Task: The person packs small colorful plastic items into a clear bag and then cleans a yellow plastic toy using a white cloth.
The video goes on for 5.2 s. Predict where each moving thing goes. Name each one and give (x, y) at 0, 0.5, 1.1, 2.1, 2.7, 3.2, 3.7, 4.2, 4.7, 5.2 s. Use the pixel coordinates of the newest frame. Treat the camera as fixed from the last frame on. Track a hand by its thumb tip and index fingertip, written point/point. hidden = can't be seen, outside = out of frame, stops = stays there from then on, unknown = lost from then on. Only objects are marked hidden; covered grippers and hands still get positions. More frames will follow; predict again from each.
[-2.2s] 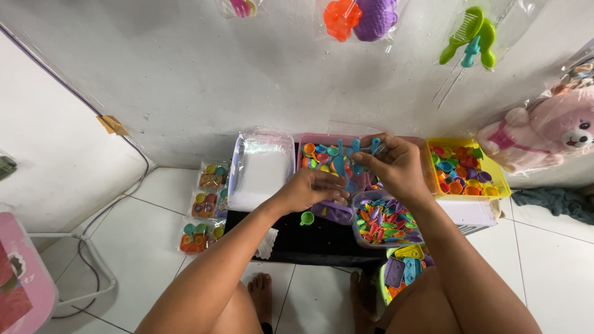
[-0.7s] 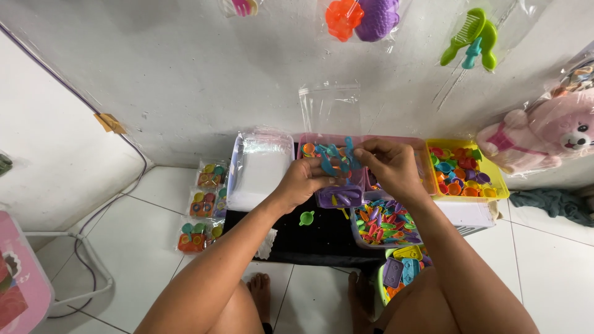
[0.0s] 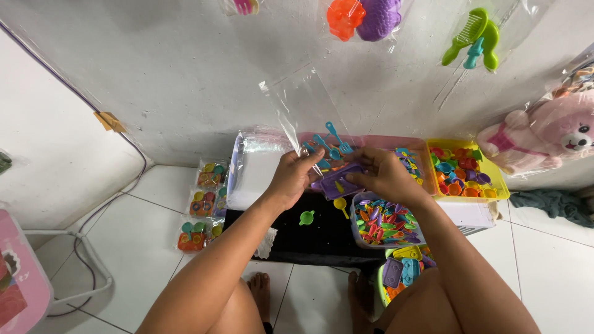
clear plastic bag with purple and blue toys: (318, 144) (309, 146) (308, 151) (310, 149) (310, 147) (315, 130) (312, 135) (308, 130) (316, 124) (326, 123)
left hand: (328, 150)/(326, 154) (320, 148)/(319, 145) (320, 146)/(319, 152) (325, 145)/(321, 154) (310, 140)/(321, 126) (322, 134)/(322, 156) (323, 144)/(317, 153) (319, 142)/(324, 143) (325, 147)/(323, 157) (320, 149)/(324, 147)
right hand: (350, 180)/(345, 161) (351, 180)/(347, 162) (340, 183)/(337, 165) (342, 182)/(338, 167) (343, 185)/(333, 168) (341, 177)/(337, 154) (349, 176)/(343, 149) (352, 173)/(345, 148) (357, 168)/(349, 145) (359, 165)/(356, 144)

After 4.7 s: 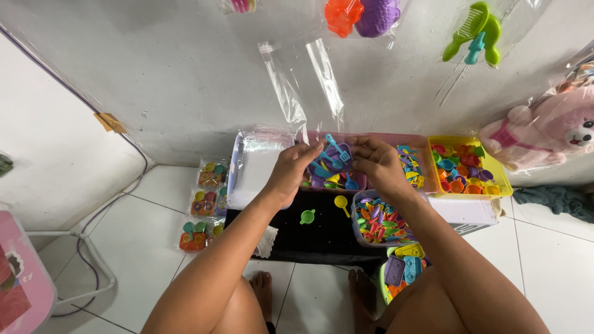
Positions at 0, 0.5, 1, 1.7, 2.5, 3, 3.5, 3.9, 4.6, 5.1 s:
clear plastic bag with purple and blue toys: (316, 121) (325, 120) (344, 139) (347, 164) (342, 155) (341, 153) (338, 152) (338, 153) (356, 148) (338, 165)
left hand: (324, 144)/(323, 155) (319, 146)/(323, 144) (327, 162)/(332, 153) (340, 191)/(340, 157) (336, 180)/(332, 145) (334, 177)/(327, 146) (339, 176)/(330, 147) (340, 178)/(332, 152) (358, 190)/(341, 137) (337, 157)/(347, 151)
right hand: (357, 165)/(349, 142) (359, 162)/(356, 141) (350, 154)/(357, 144) (344, 161)/(352, 158) (350, 177)/(354, 134) (344, 177)/(351, 141) (338, 177)/(349, 152) (344, 168)/(350, 154) (342, 160)/(342, 126) (322, 190)/(340, 118)

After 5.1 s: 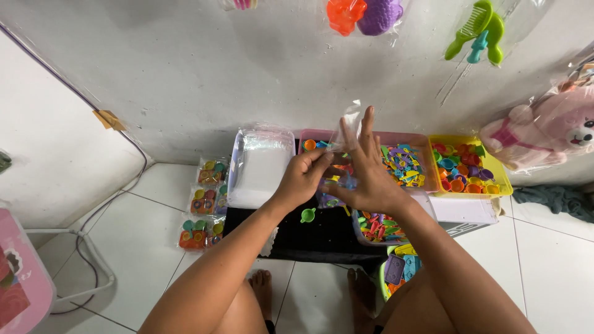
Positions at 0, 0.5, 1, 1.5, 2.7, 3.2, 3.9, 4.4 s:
clear plastic bag with purple and blue toys: (340, 162) (336, 175) (310, 154) (304, 166) (315, 184) (320, 182) (324, 183) (326, 178)
small green toy pot: (308, 215) (308, 215) (308, 215) (304, 222) (352, 144) (347, 154) (351, 168) (352, 164)
left hand: (338, 154)/(349, 149) (338, 162)/(342, 150) (310, 145)/(310, 142) (300, 141)/(308, 135) (327, 165)/(330, 159) (332, 165)/(336, 160) (334, 161)/(340, 157) (335, 161)/(340, 155)
right hand: (323, 188)/(342, 115) (352, 154)/(371, 115) (331, 202)/(331, 199) (315, 223)/(310, 221) (352, 154)/(351, 137) (344, 161)/(346, 153) (351, 161)/(349, 156) (349, 164)/(348, 155)

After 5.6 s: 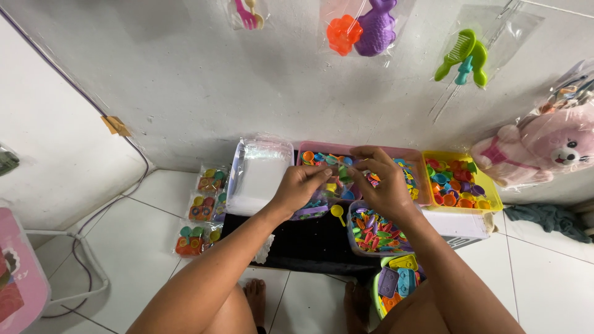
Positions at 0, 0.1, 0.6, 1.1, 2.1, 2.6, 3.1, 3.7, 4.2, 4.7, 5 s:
small green toy pot: (344, 173) (345, 172) (345, 176) (344, 174) (329, 200) (321, 193) (316, 191) (319, 198) (317, 196) (321, 207) (326, 208)
small yellow toy pan: (338, 212) (338, 212) (338, 212) (338, 212) (338, 212) (338, 212) hidden hidden (328, 215) (366, 141) (347, 148)
left hand: (327, 173)/(330, 169) (327, 171)/(331, 166) (331, 170)/(336, 165) (327, 167)/(334, 164) (330, 165)/(336, 161) (312, 156)/(318, 152) (306, 155)/(311, 150) (312, 158)/(318, 155) (310, 158)/(316, 155) (322, 169)/(327, 166) (326, 173)/(334, 171)
right hand: (350, 171)/(350, 172) (352, 169)/(351, 160) (347, 176)/(350, 158) (353, 175)/(356, 171) (346, 177)/(350, 161) (342, 201)/(342, 197) (333, 229)/(334, 222) (335, 237)/(332, 230) (330, 214)/(328, 214) (365, 163)/(369, 137) (342, 170)/(349, 143)

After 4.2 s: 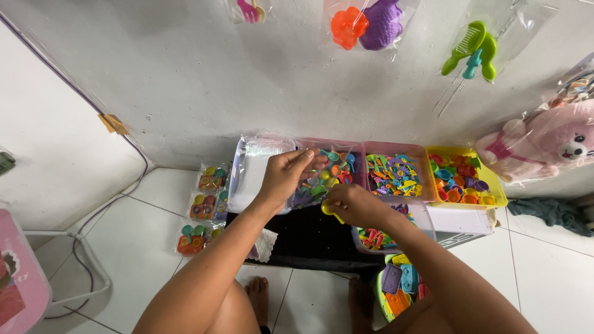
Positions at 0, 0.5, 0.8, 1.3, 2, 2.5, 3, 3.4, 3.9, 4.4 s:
clear plastic bag with purple and blue toys: (314, 178) (320, 187) (322, 189) (324, 191) (330, 192) (331, 188) (340, 184) (341, 178) (338, 172) (341, 166)
small green toy pot: (318, 191) (322, 202) (327, 203) (327, 205) (336, 208) (335, 204) (341, 203) (344, 202) (343, 198) (346, 191)
small yellow toy pan: (329, 210) (369, 135) (349, 142) (342, 154) (344, 167) (343, 170) (349, 161) (337, 165) (335, 162) (338, 156)
left hand: (311, 152)/(317, 150) (323, 164)/(327, 161) (327, 167)/(335, 166) (332, 168)/(336, 168) (337, 172)/(343, 166) (334, 167)/(341, 163) (342, 194)/(345, 187) (342, 186)/(346, 183) (339, 178)/(343, 172) (338, 184)/(345, 175)
right hand: (331, 209)/(329, 209) (367, 157)/(371, 130) (343, 164)/(350, 137) (343, 163)/(343, 151) (347, 160)/(350, 158) (343, 166)/(345, 162) (354, 155)/(359, 146) (352, 156)/(359, 135) (353, 147)/(351, 141) (355, 149)/(353, 145)

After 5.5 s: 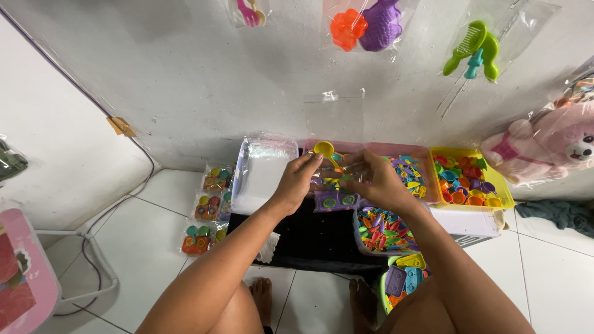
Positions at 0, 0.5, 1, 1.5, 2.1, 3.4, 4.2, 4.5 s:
clear plastic bag with purple and blue toys: (336, 158) (336, 154) (341, 145) (355, 153) (360, 155) (339, 139) (343, 143) (346, 144)
small green toy pot: hidden (348, 181) (350, 174) (359, 185) (360, 184) (350, 169) (352, 173) (350, 176)
small yellow toy pan: (325, 150) (334, 150) (338, 145) (351, 156) (351, 163) (331, 169) (333, 174) (330, 176)
left hand: (325, 154)/(334, 161) (325, 159)/(328, 161) (336, 187)/(334, 148) (339, 193)/(343, 157) (343, 198)/(347, 170) (335, 170)/(338, 155) (329, 158)/(335, 154) (322, 154)/(329, 153)
right hand: (342, 186)/(347, 163) (347, 175)/(348, 172) (351, 168)/(355, 165) (352, 160)/(357, 147) (356, 159)/(363, 156) (357, 161)/(358, 157) (364, 154)/(363, 154) (366, 155)/(365, 151)

